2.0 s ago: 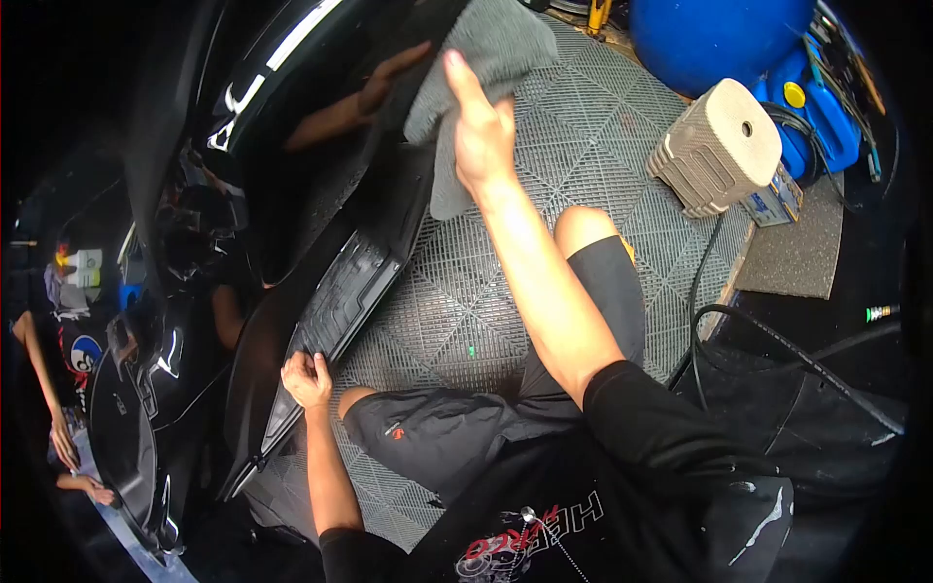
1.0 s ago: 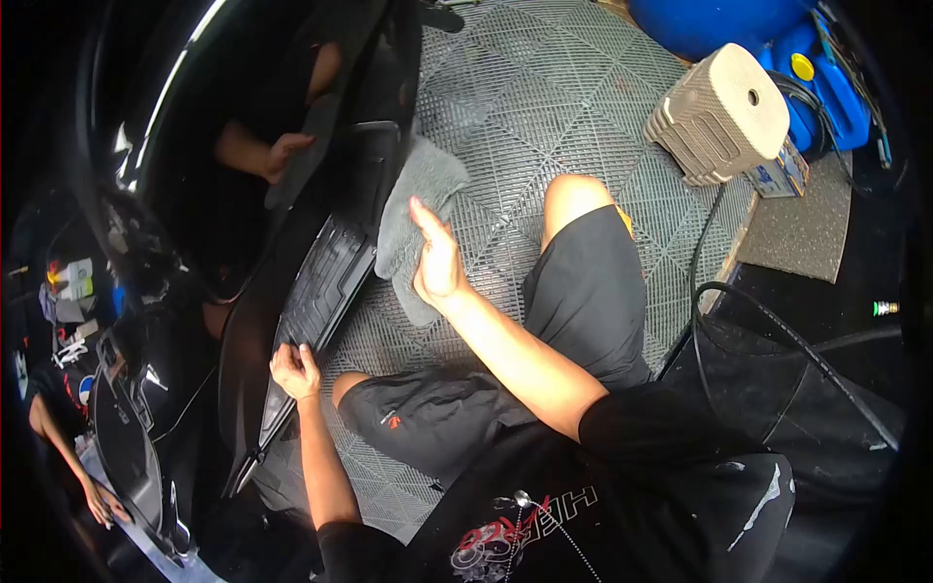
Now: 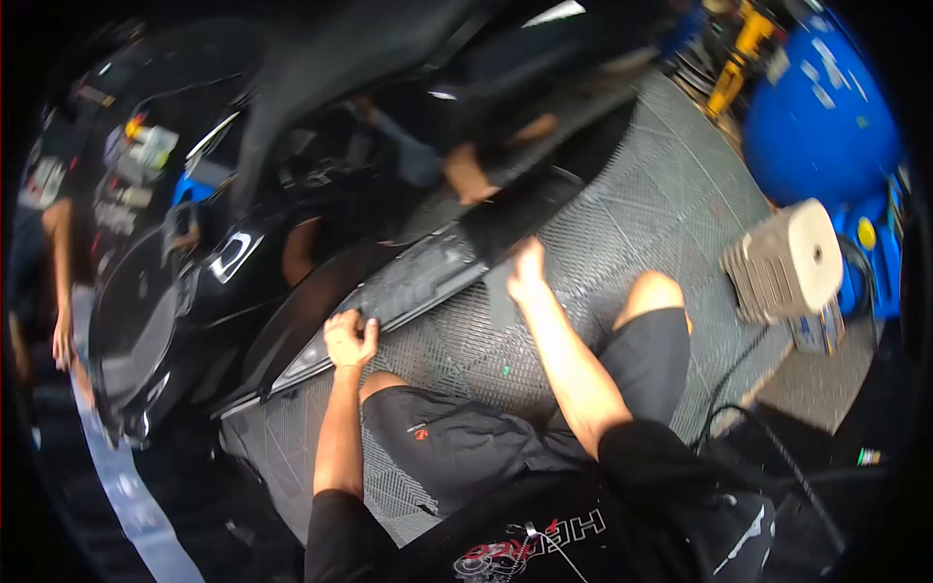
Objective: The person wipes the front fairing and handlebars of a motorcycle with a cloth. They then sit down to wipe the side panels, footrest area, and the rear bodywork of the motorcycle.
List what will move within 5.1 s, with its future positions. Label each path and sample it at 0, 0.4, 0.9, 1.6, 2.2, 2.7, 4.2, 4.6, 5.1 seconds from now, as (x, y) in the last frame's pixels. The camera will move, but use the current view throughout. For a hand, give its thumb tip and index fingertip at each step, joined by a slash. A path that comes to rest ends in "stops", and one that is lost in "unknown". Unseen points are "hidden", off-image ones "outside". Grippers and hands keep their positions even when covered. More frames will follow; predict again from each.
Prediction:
gray microfiber cloth: (501, 291) (621, 210) (557, 298) (508, 421) (386, 397) (348, 428) (199, 374) (220, 373) (221, 337)
left hand: (375, 322)/(360, 330) (373, 318)/(360, 326) (398, 313)/(396, 301) (440, 439)/(479, 422) (380, 440)/(337, 427) (338, 445)/(325, 432) (374, 423)/(371, 387) (374, 402)/(369, 377) (390, 396)/(388, 376)
right hand: (525, 228)/(506, 224) (661, 220)/(647, 193) (654, 276)/(585, 251) (511, 363)/(496, 384) (439, 393)/(431, 374) (368, 419)/(372, 401) (168, 359)/(167, 336) (192, 349)/(194, 327) (214, 330)/(207, 322)

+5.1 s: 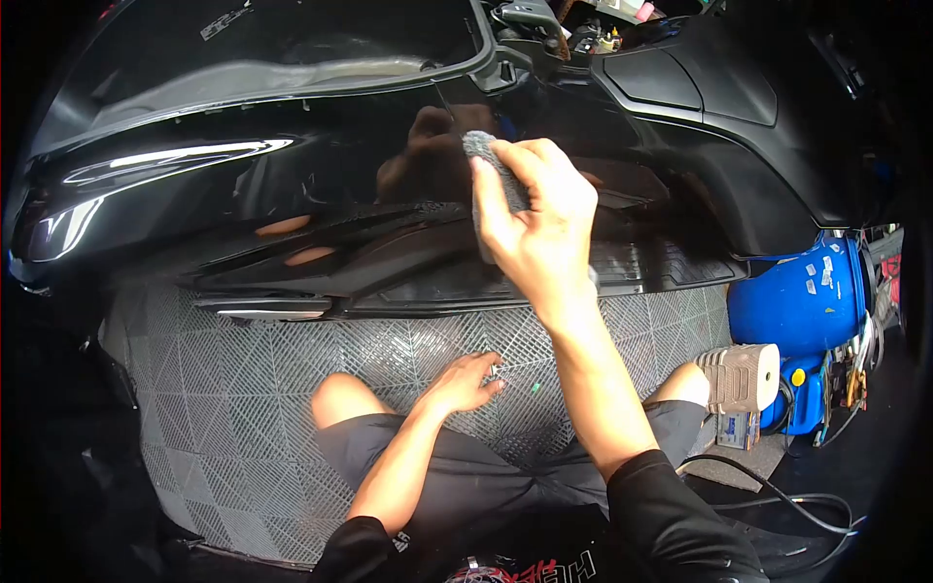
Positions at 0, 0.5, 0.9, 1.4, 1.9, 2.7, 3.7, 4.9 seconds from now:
gray microfiber cloth: (496, 189) (483, 235) (478, 233) (527, 218) (549, 249) (503, 216) (436, 449) (37, 317)
left hand: (500, 384)/(499, 360) (500, 385)/(497, 362) (499, 385)/(496, 365) (504, 380)/(500, 360) (506, 382)/(502, 367) (512, 386)/(508, 367) (382, 437)/(345, 422) unknown
right hand: (483, 167)/(493, 145) (470, 148)/(475, 133) (469, 152)/(472, 136) (560, 150)/(562, 133) (553, 190)/(546, 171) (454, 47)/(468, 40) (482, 451)/(473, 423) (511, 469)/(491, 427)

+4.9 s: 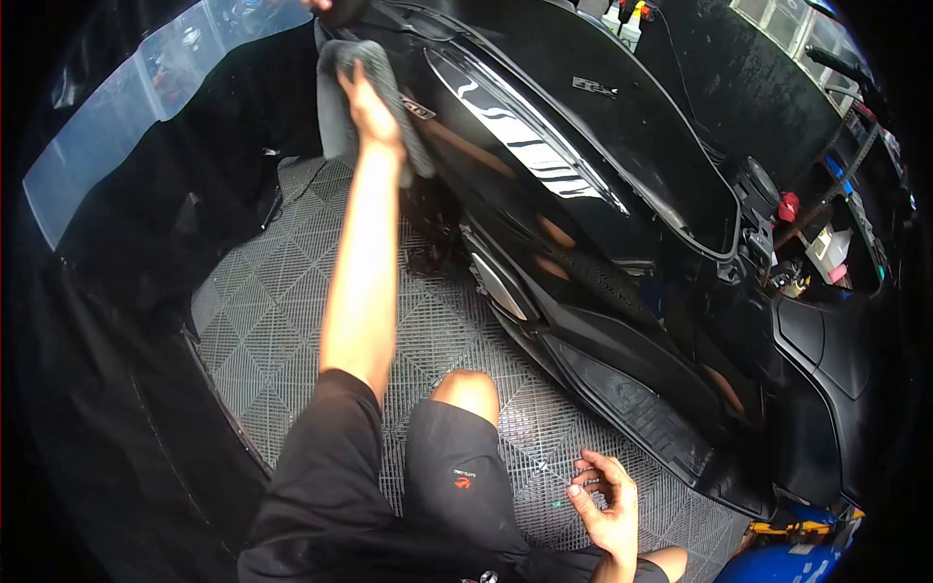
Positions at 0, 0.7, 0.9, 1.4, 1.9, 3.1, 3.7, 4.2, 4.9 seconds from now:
gray microfiber cloth: (357, 102) (366, 47) (403, 80) (523, 120) (602, 256) (431, 145) (738, 360) (694, 370) (735, 422)
left hand: (346, 68)/(364, 53) (375, 48)/(358, 31) (483, 100)/(456, 54) (577, 203)/(588, 146) (631, 330)/(664, 301) (425, 137)/(389, 99) (744, 408)/(774, 387) (685, 404)/(718, 385) (730, 439)/(742, 433)
right hand: (567, 490)/(584, 453) (563, 489)/(573, 461) (555, 492)/(563, 465) (583, 508)/(593, 486) (585, 505)/(588, 492) (582, 507)/(582, 497) (570, 503)/(571, 490) (591, 525)/(592, 510) (611, 540)/(620, 525)

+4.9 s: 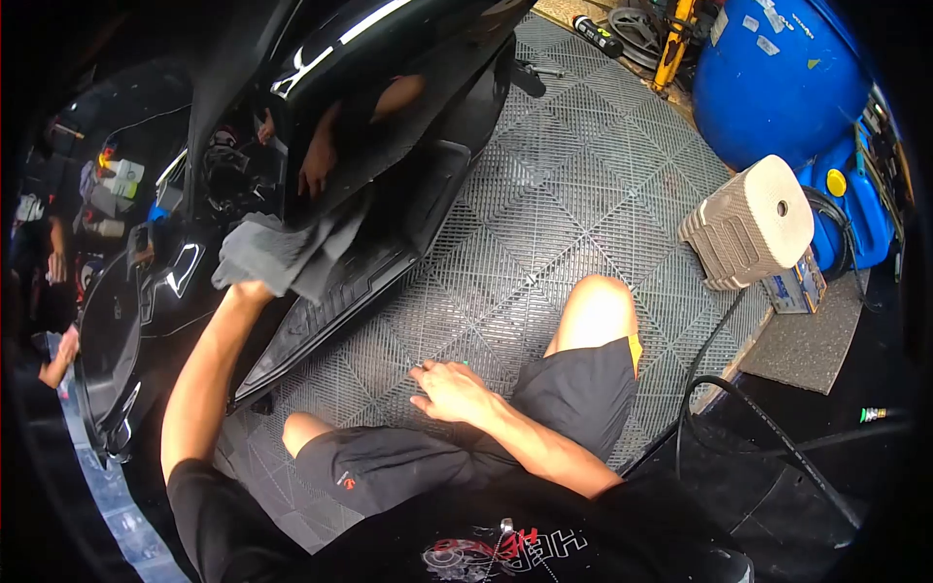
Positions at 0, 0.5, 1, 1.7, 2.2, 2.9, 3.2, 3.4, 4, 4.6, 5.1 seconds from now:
gray microfiber cloth: (277, 252) (414, 395) (330, 256) (479, 115) outside hidden hidden hidden (185, 269) (198, 251) (179, 271)
left hand: (311, 243)/(320, 212) (349, 354)/(358, 327) (419, 418)/(430, 418) (449, 414)/(454, 410) (453, 404)/(456, 398) (418, 379)/(421, 367) (416, 394)/(422, 383) (402, 393)/(408, 382) (400, 409)/(406, 392) (397, 415)/(405, 399) (404, 420)/(413, 405)
right hand: (415, 398)/(417, 372) (414, 380)/(396, 336) (347, 246)/(330, 243) (392, 196)/(441, 128) outside unknown

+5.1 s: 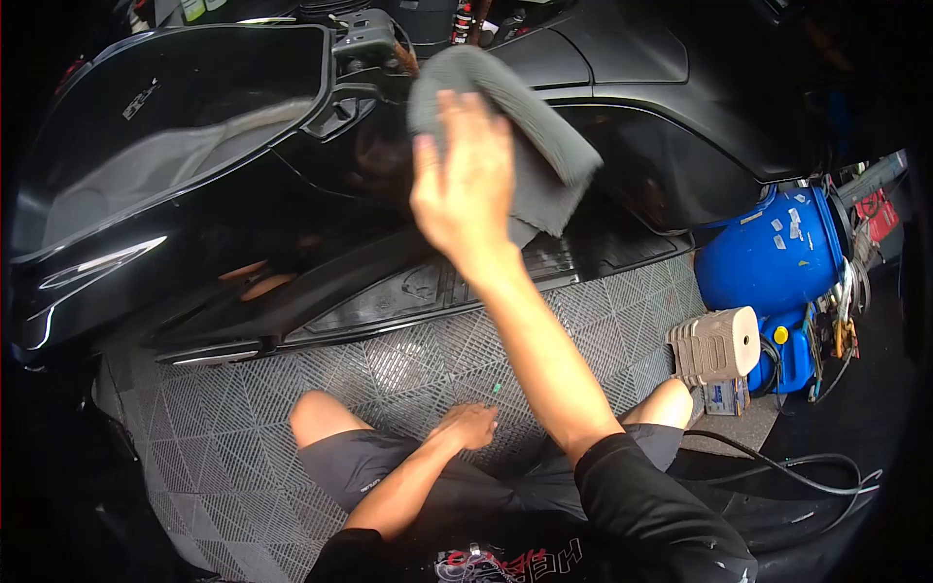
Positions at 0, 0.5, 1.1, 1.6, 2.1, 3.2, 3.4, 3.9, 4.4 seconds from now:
gray microfiber cloth: (499, 138) (477, 161) (475, 330) (499, 384) (525, 199) (396, 259) (450, 126) (498, 184) (504, 239)
left hand: (493, 424)/(493, 412) (494, 424)/(492, 414) (466, 366)/(479, 356) (485, 382)/(484, 354) (457, 287)/(458, 282) (462, 305)/(453, 290) (463, 304)/(455, 286) (457, 309)/(447, 295) (465, 300)/(449, 290)
right hand: (428, 142)/(455, 98) (405, 185)/(423, 129) (570, 311)/(559, 286) (524, 388)/(543, 373) (546, 236)/(546, 177) (444, 294)/(409, 247) (479, 145)/(463, 100) (527, 151)/(516, 108) (519, 197)/(488, 171)

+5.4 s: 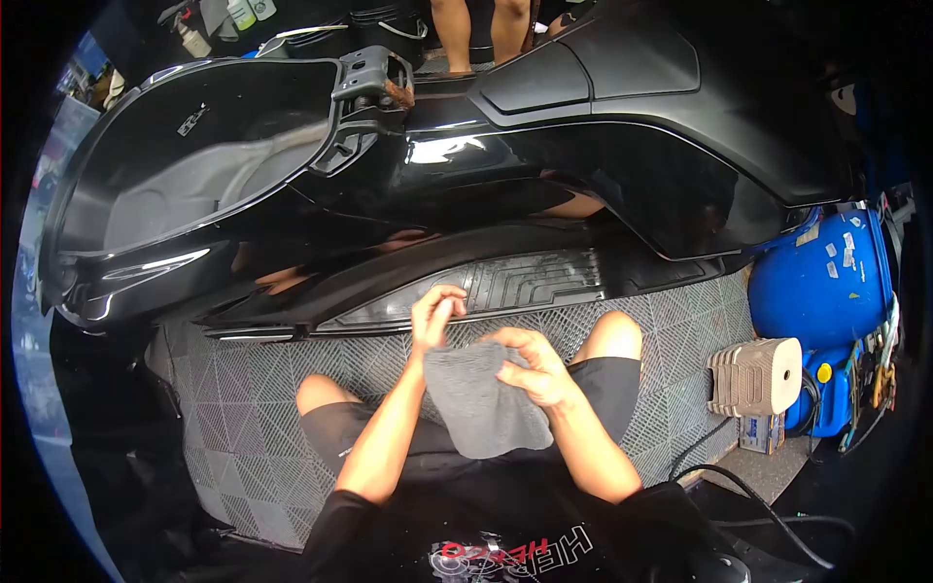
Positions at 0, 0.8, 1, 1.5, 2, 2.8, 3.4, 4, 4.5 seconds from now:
gray microfiber cloth: (484, 396) (514, 386) (502, 400) (485, 369) (465, 185) (472, 191) (356, 220) (80, 309) (38, 300)
left hand: (464, 313)/(470, 295) (487, 425)/(482, 380) (491, 418)/(501, 362) (452, 342)/(450, 325) (460, 418)/(460, 417) (449, 425)/(449, 421) (444, 424)/(444, 420) (387, 429)/(398, 418) (220, 549)/(229, 542)
right hand: (491, 372)/(478, 353) (518, 380)/(530, 350) (506, 452)/(502, 405) (518, 373)/(507, 342) (429, 232)/(413, 170) (418, 215)/(452, 157) (363, 285)/(316, 279) (108, 347)/(75, 332) (47, 330)/(38, 308)

